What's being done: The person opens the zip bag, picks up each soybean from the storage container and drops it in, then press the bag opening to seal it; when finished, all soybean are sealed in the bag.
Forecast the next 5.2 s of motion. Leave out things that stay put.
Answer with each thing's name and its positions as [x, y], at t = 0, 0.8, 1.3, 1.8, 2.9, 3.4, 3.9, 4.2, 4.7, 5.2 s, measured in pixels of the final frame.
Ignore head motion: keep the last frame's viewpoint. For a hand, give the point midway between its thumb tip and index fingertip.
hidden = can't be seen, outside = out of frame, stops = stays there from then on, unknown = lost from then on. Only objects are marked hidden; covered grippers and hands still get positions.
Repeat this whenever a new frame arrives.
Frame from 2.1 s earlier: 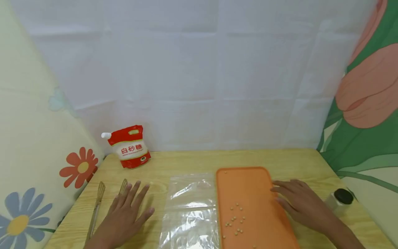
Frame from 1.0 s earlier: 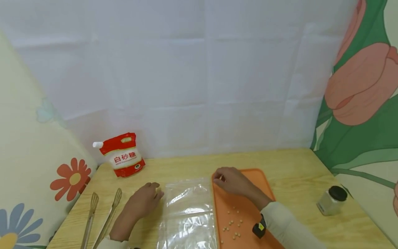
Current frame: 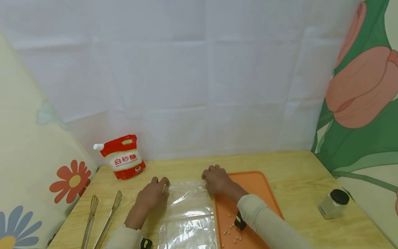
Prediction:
left hand: [157, 187] [153, 187] [166, 185] [169, 188] [164, 182] [164, 179] [172, 185] [170, 196] [166, 198] [159, 196]
right hand: [192, 180] [191, 181] [186, 182] [183, 186] [180, 201] [177, 213] [179, 199] [181, 197] [184, 196] [188, 195]

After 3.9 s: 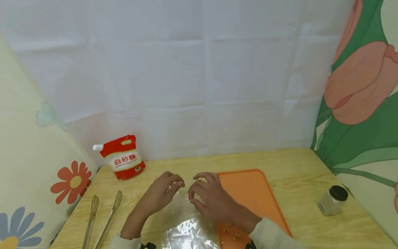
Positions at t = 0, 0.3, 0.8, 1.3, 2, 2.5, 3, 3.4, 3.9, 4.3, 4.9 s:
soybean: [239, 212] [239, 212] [239, 212] [239, 212] [239, 212] [239, 212] [239, 212] [239, 212] [238, 212] [238, 212] [228, 189]
left hand: [171, 184] [169, 195] [165, 197] [158, 196] [160, 204] [158, 206] [157, 207] stops
right hand: [178, 198] [181, 196] [183, 195] [187, 194] [187, 198] [196, 189] [229, 187] [226, 205] [224, 210] [224, 209] [216, 187]

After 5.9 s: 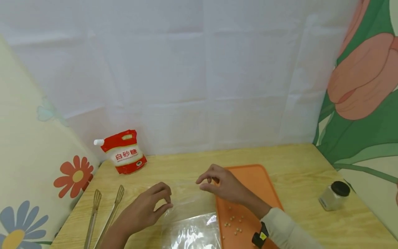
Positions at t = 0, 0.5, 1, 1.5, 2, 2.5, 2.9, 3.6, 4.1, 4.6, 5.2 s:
soybean: hidden hidden hidden hidden [222, 171] [223, 172] [217, 163] [196, 182] hidden hidden hidden
right hand: [187, 183] [203, 167] [212, 165] [209, 169] [208, 171] [209, 170] [204, 163] [185, 180] [186, 181] [204, 179] [222, 198]

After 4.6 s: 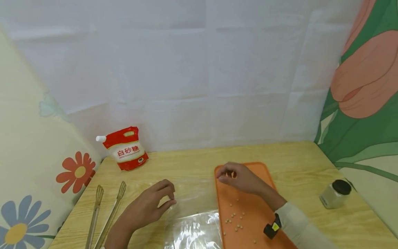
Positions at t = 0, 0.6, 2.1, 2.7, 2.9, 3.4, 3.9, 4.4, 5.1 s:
soybean: [237, 199] [237, 199] [227, 183] [205, 177] [203, 179] hidden hidden hidden hidden
right hand: [205, 177] [224, 195] [214, 182] [194, 176] [192, 178] [196, 175] [216, 198] [216, 202] [217, 202]

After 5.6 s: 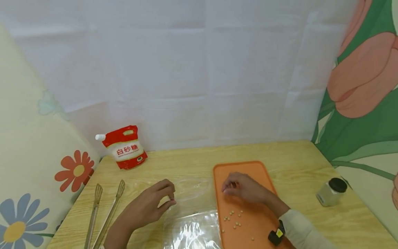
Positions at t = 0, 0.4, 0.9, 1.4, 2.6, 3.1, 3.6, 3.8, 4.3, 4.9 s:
soybean: [223, 192] [212, 176] [203, 180] hidden hidden hidden hidden hidden hidden hidden
soybean: [241, 212] [241, 212] [241, 212] [241, 212] [240, 211] [235, 203] [212, 179] [207, 181] hidden hidden
right hand: [210, 189] [201, 175] [192, 179] [198, 176] [226, 209] [221, 200] [201, 178] [196, 179] [193, 178] [217, 196]

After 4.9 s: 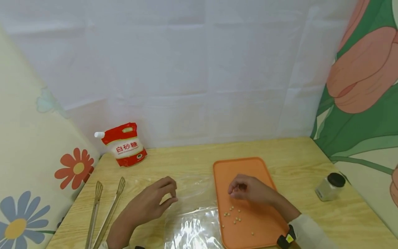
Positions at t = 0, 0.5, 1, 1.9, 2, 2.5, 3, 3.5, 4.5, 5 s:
soybean: [239, 210] [239, 210] [238, 211] [238, 211] [238, 211] [227, 189] [208, 178] [206, 179] hidden hidden
right hand: [217, 192] [225, 207] [225, 209] [225, 208] [224, 207] [215, 186] [197, 176] [194, 177] [202, 175] [219, 204]

